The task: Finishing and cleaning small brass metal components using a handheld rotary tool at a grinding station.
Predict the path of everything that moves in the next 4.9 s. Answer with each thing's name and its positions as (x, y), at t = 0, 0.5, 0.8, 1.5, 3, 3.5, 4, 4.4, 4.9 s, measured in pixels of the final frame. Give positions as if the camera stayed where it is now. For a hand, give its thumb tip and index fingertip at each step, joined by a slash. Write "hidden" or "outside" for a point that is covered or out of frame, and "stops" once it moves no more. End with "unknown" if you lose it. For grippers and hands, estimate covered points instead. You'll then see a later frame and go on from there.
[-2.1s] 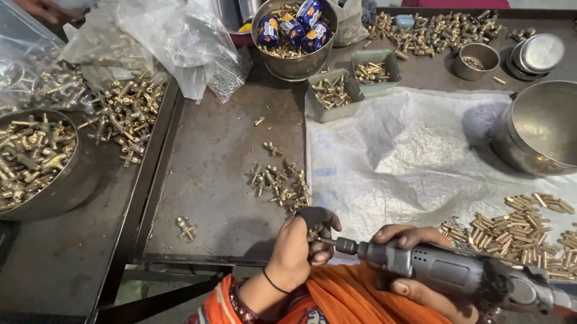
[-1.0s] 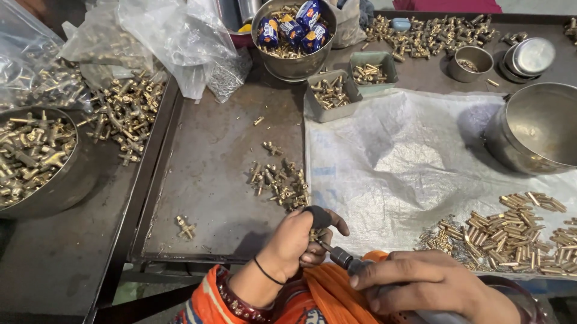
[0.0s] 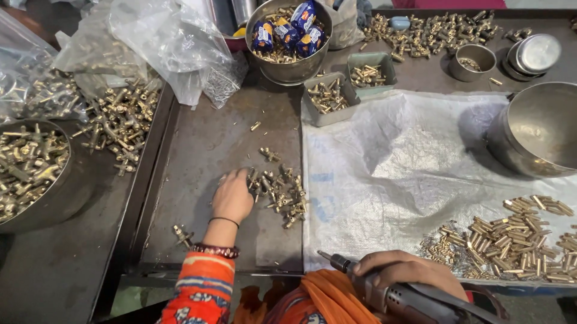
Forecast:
gray handheld rotary tool: (417, 303) (419, 289) (430, 273) (439, 294) (430, 322) (429, 315) (441, 295) (444, 289) (449, 266)
brass valve fitting: (254, 230) (223, 214) (208, 207) stops
brass valve fitting: hidden hidden (308, 231) (304, 243) hidden hidden (204, 237) stops
brass valve fitting: hidden hidden hidden hidden hidden (248, 195) (312, 247) (312, 245) (310, 250)
left hand: (245, 191)/(244, 173) (244, 189)/(249, 181) (314, 211)/(323, 227) (310, 212)/(326, 236) (259, 216)/(254, 209) (233, 206)/(231, 197) (311, 222)/(326, 237) (312, 216)/(331, 241) (309, 219)/(333, 228)
right hand: (390, 298)/(379, 291) (374, 300)/(379, 267) (374, 285)/(385, 249) (382, 303)/(393, 264) (409, 318)/(390, 305) (405, 316)/(392, 297) (388, 307)/(396, 269) (394, 302)/(402, 263) (414, 286)/(409, 241)

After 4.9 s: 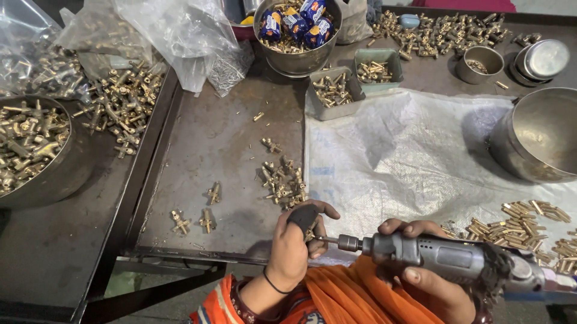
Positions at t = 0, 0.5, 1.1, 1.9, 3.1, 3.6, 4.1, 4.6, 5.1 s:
gray handheld rotary tool: (446, 257) (444, 251) (428, 274) (432, 260) (434, 272) (426, 268) (427, 267) (411, 265) (411, 271)
brass valve fitting: (309, 235) (315, 243) (204, 211) stops
brass valve fitting: hidden hidden hidden (309, 226) (309, 237) (234, 213) (181, 197) stops
brass valve fitting: hidden hidden hidden hidden hidden hidden hidden (274, 208) (303, 227)
left hand: (309, 205)/(333, 216) (311, 228)/(334, 215) (253, 192)/(265, 171) (312, 204)/(316, 220) (313, 215)/(330, 221) (249, 195)/(241, 195) (254, 178)/(260, 166) (273, 191)/(279, 182) (307, 205)/(315, 222)
right hand: (410, 275)/(407, 231) (411, 266)/(403, 228) (384, 291)/(387, 257) (387, 273)/(395, 237) (387, 284)/(393, 247) (381, 282)/(386, 250) (385, 280)/(390, 249) (367, 276)/(374, 246) (366, 279)/(376, 246)

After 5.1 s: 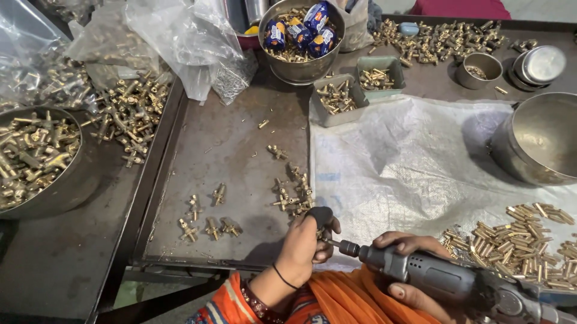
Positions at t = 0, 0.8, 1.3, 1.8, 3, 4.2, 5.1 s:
gray handheld rotary tool: (436, 276) (425, 306) (425, 299) (425, 296) (426, 273) (443, 288) (428, 297)
brass valve fitting: (322, 235) (326, 241) (259, 218) (209, 201) stops
brass valve fitting: hidden hidden hidden (278, 180) (323, 239) (320, 258) (222, 217)
left hand: (324, 213)/(333, 230) (325, 220)/(340, 230) (263, 204)/(254, 204) (275, 188)/(270, 170) (323, 222)/(335, 233) (322, 225)/(341, 229) (271, 223)/(261, 206)
right hand: (391, 285)/(399, 252) (375, 307)/(386, 281) (379, 304)/(388, 273) (380, 303)/(387, 270) (386, 282)/(388, 246) (402, 297)/(405, 258) (385, 311)/(387, 276)

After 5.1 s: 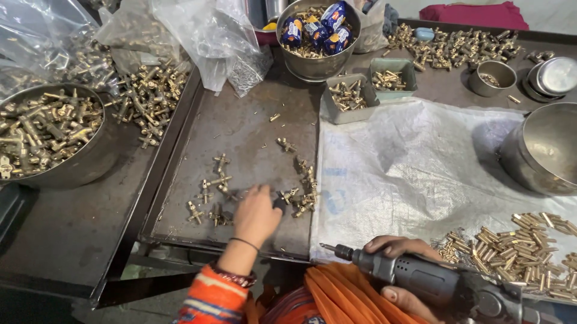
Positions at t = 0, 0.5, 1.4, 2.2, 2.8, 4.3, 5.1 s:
brass valve fitting: (288, 195) (280, 194) (320, 235) (321, 228) (323, 235) (180, 176) (180, 176)
brass valve fitting: hidden hidden hidden hidden hidden (295, 208) (325, 228)
left hand: (275, 206)/(267, 189) (265, 202)/(263, 193) (320, 213)/(330, 229) (320, 201)/(337, 224) (321, 219)/(339, 215) (293, 191)/(298, 199) (327, 214)/(341, 225)
right hand: (380, 291)/(385, 258) (382, 287)/(388, 256) (382, 285)/(389, 248) (393, 288)/(401, 250) (391, 288)/(396, 253) (380, 288)/(386, 254) (389, 285)/(394, 243)

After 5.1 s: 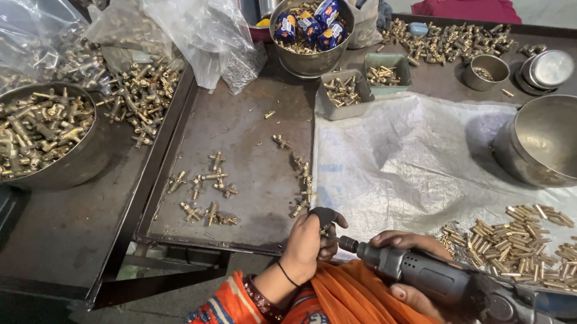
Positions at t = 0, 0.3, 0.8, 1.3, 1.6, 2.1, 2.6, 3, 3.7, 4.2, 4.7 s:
gray handheld rotary tool: (429, 276) (433, 276) (438, 275) (430, 301) (427, 297) (420, 291) (430, 283) (431, 281) (419, 301) (415, 304) (422, 303)
brass valve fitting: (325, 230) (323, 227) (324, 227) (326, 234) (323, 235) (233, 206) stops
brass valve fitting: hidden hidden hidden hidden hidden hidden (311, 225) (330, 227) (328, 230) (328, 235) (333, 233)
left hand: (326, 216)/(340, 228) (325, 207)/(338, 223) (322, 207)/(342, 218) (332, 213)/(348, 224) (328, 214)/(346, 225) (296, 215)/(297, 196) (321, 208)/(324, 208) (330, 210)/(343, 223) (329, 211)/(345, 222) (327, 216)/(344, 223) (331, 216)/(349, 226)
right hand: (390, 287)/(394, 246) (395, 285)/(400, 245) (395, 288)/(401, 246) (385, 306)/(392, 273) (382, 301)/(391, 268) (382, 297)/(387, 266) (386, 287)/(392, 252) (391, 286)/(397, 250) (377, 305)/(386, 270) (396, 298)/(382, 279) (382, 307)/(390, 277)

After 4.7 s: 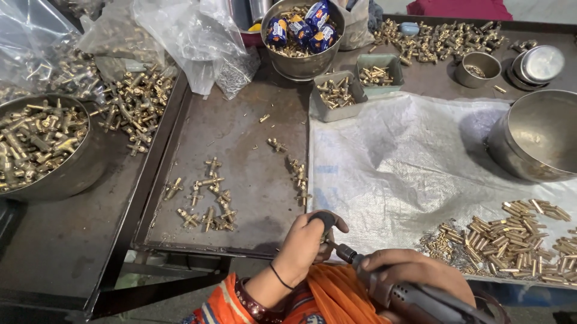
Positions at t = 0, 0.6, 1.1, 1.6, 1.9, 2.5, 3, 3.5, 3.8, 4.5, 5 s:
gray handheld rotary tool: (417, 306) (423, 298) (426, 295) (435, 286) (444, 280) (446, 280) (453, 277) (448, 288) (437, 308) (427, 314) (443, 267)
brass valve fitting: (325, 239) (246, 201) stops
brass valve fitting: hidden (302, 189) (312, 210) (326, 237) (327, 233) (326, 236) (326, 234) (326, 237) (329, 238) (331, 247) (370, 239)
left hand: (326, 221)/(344, 229) (295, 202)/(299, 190) (304, 224)/(310, 210) (331, 215)/(345, 233) (330, 211)/(346, 231) (325, 218)/(346, 216) (326, 211)/(345, 222) (328, 213)/(350, 219) (330, 217)/(351, 221) (341, 225)/(357, 239) (389, 268)/(405, 221)
right hand: (377, 312)/(384, 281) (387, 306)/(391, 271) (388, 304)/(394, 269) (394, 292)/(400, 259) (405, 289)/(409, 252) (404, 287)/(406, 253) (411, 291)/(412, 253) (407, 296)/(411, 259) (392, 309)/(404, 278) (422, 310)/(401, 303) (395, 276)/(395, 245)

